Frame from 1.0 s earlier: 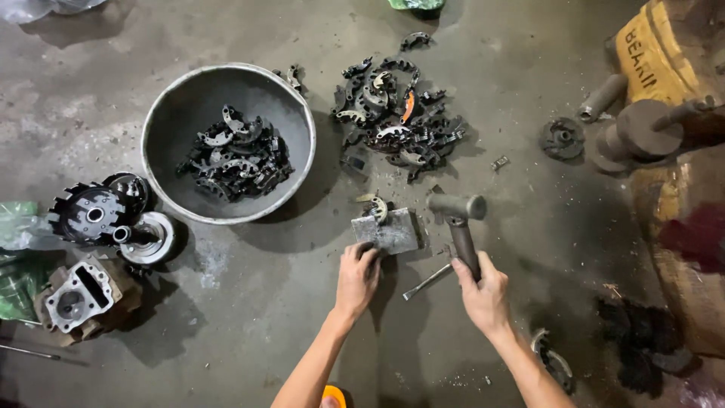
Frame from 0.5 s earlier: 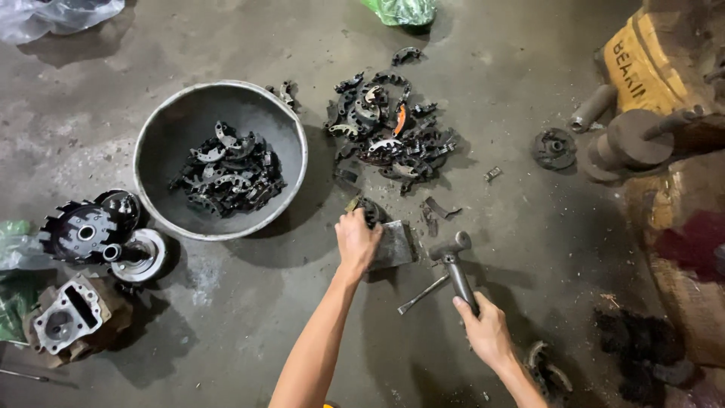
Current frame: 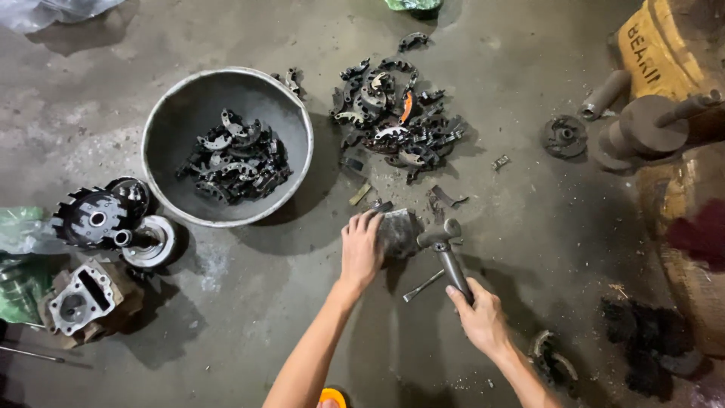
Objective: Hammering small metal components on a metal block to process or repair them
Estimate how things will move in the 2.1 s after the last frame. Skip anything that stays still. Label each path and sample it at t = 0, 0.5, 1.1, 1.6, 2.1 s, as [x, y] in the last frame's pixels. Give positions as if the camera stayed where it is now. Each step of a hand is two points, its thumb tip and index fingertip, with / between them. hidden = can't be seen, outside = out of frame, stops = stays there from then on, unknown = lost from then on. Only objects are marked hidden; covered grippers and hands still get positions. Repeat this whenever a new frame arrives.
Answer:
metal hammer: [446, 256] [449, 253] [412, 241] [417, 226] [440, 253]
left hand: [382, 237]/[382, 215] [397, 238]/[404, 225] [385, 248]/[375, 240] [382, 246]/[371, 241] [386, 270]/[385, 248]
right hand: [452, 292]/[454, 296] [452, 289]/[456, 299] [423, 271]/[433, 274] [421, 262]/[433, 265] [440, 283]/[450, 300]

